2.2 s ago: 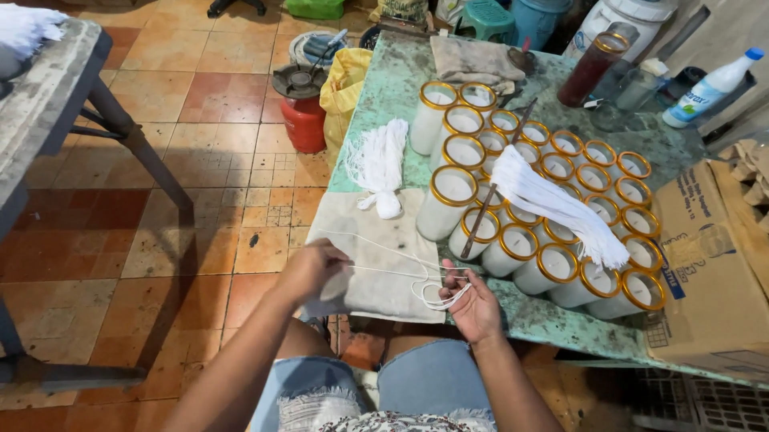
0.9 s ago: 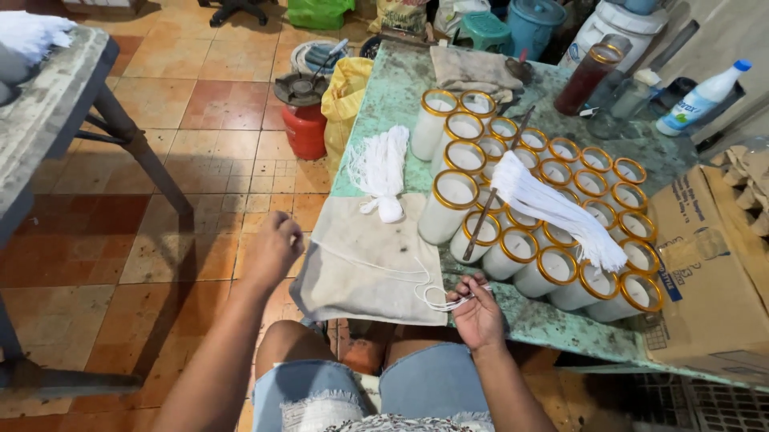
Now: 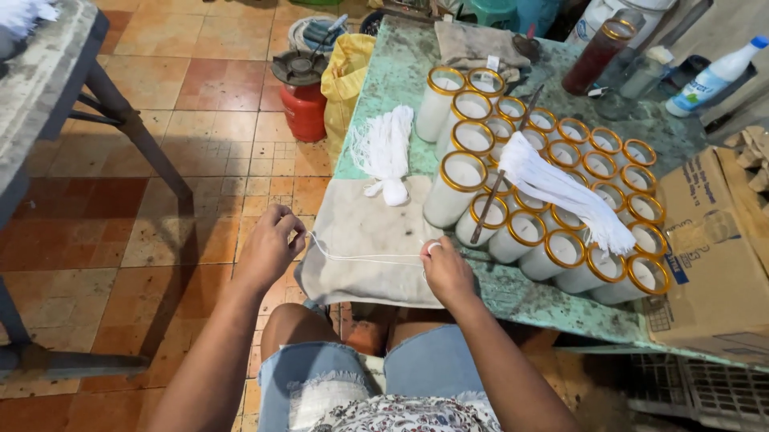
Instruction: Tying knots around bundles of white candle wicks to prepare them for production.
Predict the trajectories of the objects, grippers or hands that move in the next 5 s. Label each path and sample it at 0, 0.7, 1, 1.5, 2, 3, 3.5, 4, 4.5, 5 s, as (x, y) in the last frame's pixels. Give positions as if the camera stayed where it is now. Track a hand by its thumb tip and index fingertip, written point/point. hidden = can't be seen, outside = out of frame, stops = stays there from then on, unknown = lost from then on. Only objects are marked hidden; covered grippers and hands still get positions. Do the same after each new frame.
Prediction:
small bunch of white wick strands: (406, 258) (428, 260) (418, 269) (410, 267) (404, 261) (410, 263) (414, 269) (406, 282) (417, 234) (394, 275)
left hand: (299, 236)/(298, 234) (279, 232)/(272, 228) (288, 231)/(293, 223) (400, 265)/(404, 247) (391, 260)/(390, 261) (397, 258)/(395, 257) (399, 260)/(401, 258) (403, 261)/(407, 256) (358, 186)/(360, 184) (293, 158)/(303, 162)
right hand: (423, 256)/(426, 257) (434, 259)/(439, 250) (414, 267)/(418, 242) (405, 266)/(412, 239) (407, 259)/(414, 247) (409, 254)/(411, 251) (419, 253)/(418, 256) (386, 309)/(381, 303) (392, 239)/(405, 203) (351, 228)/(374, 188)

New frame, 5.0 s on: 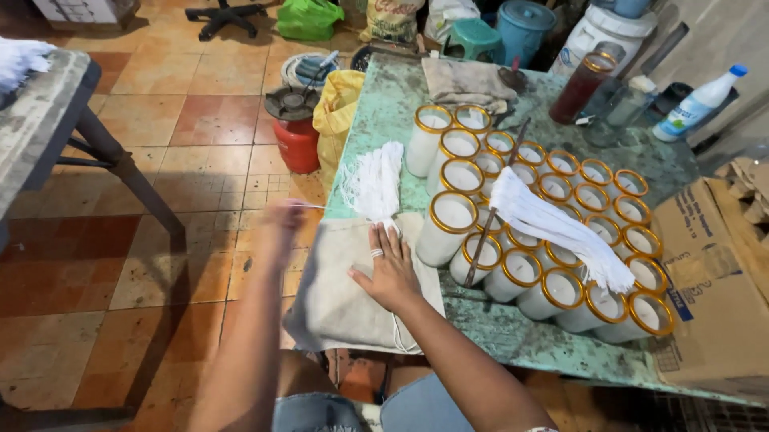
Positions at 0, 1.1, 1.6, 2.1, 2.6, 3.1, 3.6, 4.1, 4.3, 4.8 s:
small bunch of white wick strands: (395, 322) (418, 323) (437, 320) (437, 325) (439, 328) (440, 326) (439, 327) (437, 326) (438, 322) (419, 327)
left hand: (288, 204)/(299, 207) (420, 291)/(426, 287) (318, 259)/(324, 254) (377, 297)/(381, 294) (424, 302)/(434, 295) (359, 291)/(362, 287) (351, 274)/(350, 270) (338, 291)/(337, 287) (340, 291)/(335, 287) (351, 288)/(357, 288)
right hand: (349, 273)/(372, 229) (411, 302)/(414, 295) (465, 287)/(458, 282) (475, 288)/(470, 287) (481, 288)/(477, 284) (481, 286)/(479, 282) (480, 286)/(477, 283) (476, 287)/(471, 284) (477, 291)/(475, 289) (416, 312)/(417, 308)

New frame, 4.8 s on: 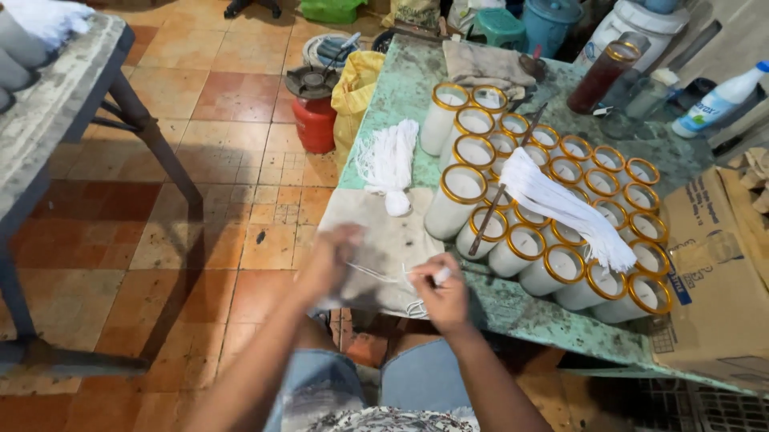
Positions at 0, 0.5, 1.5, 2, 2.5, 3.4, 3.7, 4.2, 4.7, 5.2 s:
knotted bundle of white wicks: (390, 164) (390, 164) (390, 164) (390, 164) (390, 164) (395, 139) (390, 151) (393, 157) stops
small bunch of white wick strands: (415, 288) (413, 287) (413, 277) (418, 275) (426, 257) (406, 252) (404, 253) (403, 251) (401, 252) (419, 261)
left hand: (353, 247)/(359, 248) (406, 262)/(404, 258) (401, 256)/(401, 255) (401, 255)/(401, 251) (410, 270)/(413, 270) (384, 96)/(388, 89) (391, 87)/(398, 80) (362, 213)/(364, 207) (377, 184)/(377, 181) (390, 191)/(390, 190)
right hand: (413, 275)/(414, 271) (414, 258)/(413, 249) (408, 254)/(412, 249) (427, 243)/(422, 249) (397, 260)/(434, 199) (414, 253)/(408, 250) (413, 254)/(407, 251) (409, 256)/(405, 251) (407, 257)/(404, 252) (369, 245)/(375, 225)

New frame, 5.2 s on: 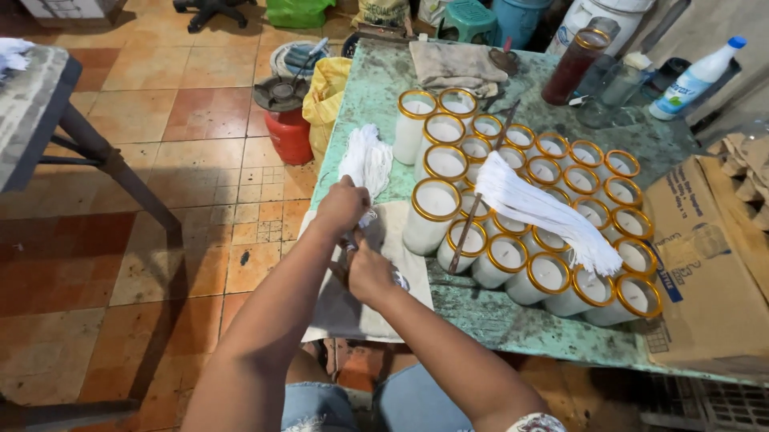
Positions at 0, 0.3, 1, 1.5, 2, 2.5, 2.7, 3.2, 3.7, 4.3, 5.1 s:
small bunch of white wick strands: (400, 281) (351, 242) (407, 268) (420, 294) (415, 293) (414, 291) (414, 291) (412, 304) (403, 290) (400, 316) (401, 315)
left hand: (365, 207)/(366, 205) (313, 209)/(314, 202) (381, 269)/(384, 262) (326, 251)/(330, 246) (301, 299)/(304, 292) (311, 252)/(311, 251) (313, 256)/(310, 255) (291, 252)/(293, 253) (393, 288)/(393, 281) (374, 279)/(373, 277) (384, 288)/(385, 285)
right hand: (345, 270)/(351, 247) (333, 262)/(346, 240) (383, 280)/(389, 246) (448, 273)/(446, 275) (456, 272)/(455, 272) (445, 276)/(444, 275) (447, 276)/(445, 275) (421, 301)/(422, 297) (396, 285)/(392, 280) (388, 286)/(389, 281) (393, 284)/(395, 286)

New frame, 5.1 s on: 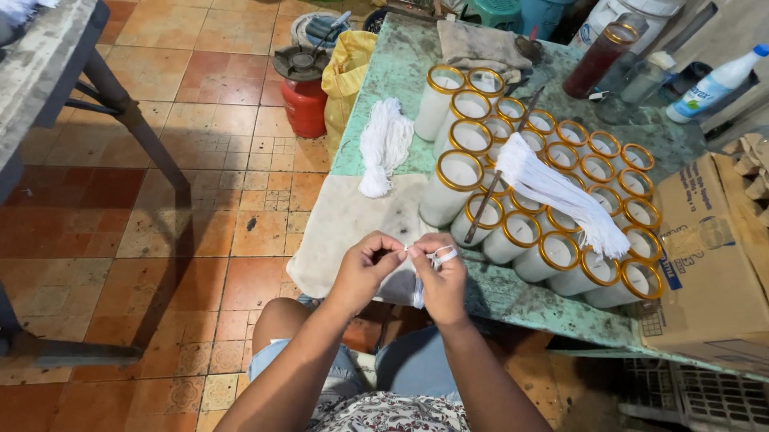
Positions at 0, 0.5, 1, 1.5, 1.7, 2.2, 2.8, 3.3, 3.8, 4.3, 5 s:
small bunch of white wick strands: (418, 278) (401, 277) (450, 264) (415, 213) (402, 194) (402, 187) (418, 277) (435, 291) stops
left hand: (404, 252)/(405, 249) (405, 249)/(405, 247) (397, 244)/(399, 243) (377, 185)/(375, 174) (372, 189)/(372, 174) (373, 191)/(374, 175) (373, 191)/(378, 172) (371, 245)/(369, 247) (345, 251)/(347, 246) (329, 232)/(330, 228) (317, 226)/(313, 221)
right hand: (413, 248)/(414, 250) (387, 291)/(377, 288) (520, 248)/(499, 213) (398, 208)/(399, 197) (390, 192)/(391, 182) (393, 188)/(391, 187) (422, 277)/(419, 278) (463, 267)/(463, 270) (480, 262)/(478, 264) (477, 265)/(476, 266) (470, 277)/(471, 279)

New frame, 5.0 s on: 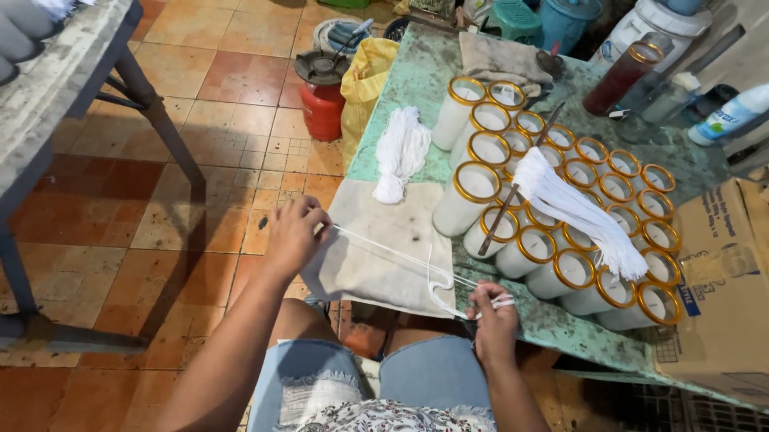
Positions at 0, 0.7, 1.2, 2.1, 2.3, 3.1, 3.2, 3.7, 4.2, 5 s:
small bunch of white wick strands: (446, 301) (437, 261) (429, 268) (428, 272) (422, 273) (515, 253) (475, 269) (419, 189) (411, 226) (450, 303)
left hand: (329, 229)/(326, 224) (409, 258)/(409, 252) (404, 244)/(402, 241) (406, 250)/(406, 244) (407, 248)/(408, 244) (384, 230)/(388, 230) (388, 212)/(387, 200) (383, 204)/(387, 193) (382, 204)/(385, 194) (349, 243)/(346, 244)
right hand: (477, 289)/(478, 290) (422, 252)/(424, 248) (414, 253)/(417, 249) (437, 240)/(433, 245) (409, 276)/(399, 222) (467, 222)/(470, 206) (415, 202)/(414, 193) (402, 189)/(401, 186) (392, 225)/(392, 230) (480, 273)/(481, 275)

